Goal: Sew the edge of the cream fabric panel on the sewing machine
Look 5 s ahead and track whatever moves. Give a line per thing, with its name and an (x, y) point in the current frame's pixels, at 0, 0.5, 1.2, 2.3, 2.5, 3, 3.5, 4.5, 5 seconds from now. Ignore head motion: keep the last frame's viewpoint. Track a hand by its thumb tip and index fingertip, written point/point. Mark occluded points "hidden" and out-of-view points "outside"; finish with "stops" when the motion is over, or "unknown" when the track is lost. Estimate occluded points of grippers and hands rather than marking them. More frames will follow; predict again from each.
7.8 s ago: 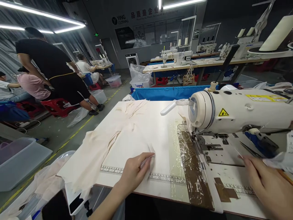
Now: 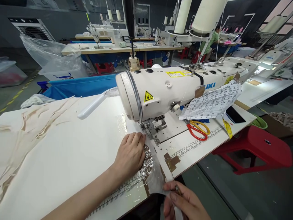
cream fabric panel: (156, 171) (155, 166) (157, 161) (155, 157) (152, 150) (148, 147) (148, 147) (164, 171) (165, 175)
wooden-handled awl: hidden (177, 183) (177, 179) (163, 164) (161, 144) (154, 140) (155, 139) hidden hidden
left hand: (143, 146)/(145, 136) (143, 143)/(145, 133) (146, 148)/(148, 137) (141, 134)/(143, 134) (142, 134)/(143, 134) (142, 133)/(142, 133) (141, 132)/(140, 134) (139, 143)/(147, 134) (138, 143)/(147, 134)

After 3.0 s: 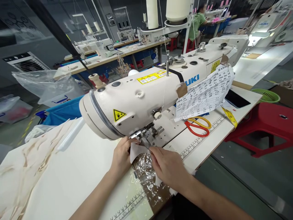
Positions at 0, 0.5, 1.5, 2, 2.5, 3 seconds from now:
cream fabric panel: (146, 158) (146, 157) (167, 181) (169, 185) (167, 190) (160, 191)
wooden-handled awl: (152, 149) (152, 147) hidden hidden hidden (177, 183)
left hand: (137, 145)/(138, 144) (136, 143)/(136, 145) (136, 155)/(143, 144) (135, 155)/(143, 143) (135, 154)/(143, 144) (135, 152)/(144, 145)

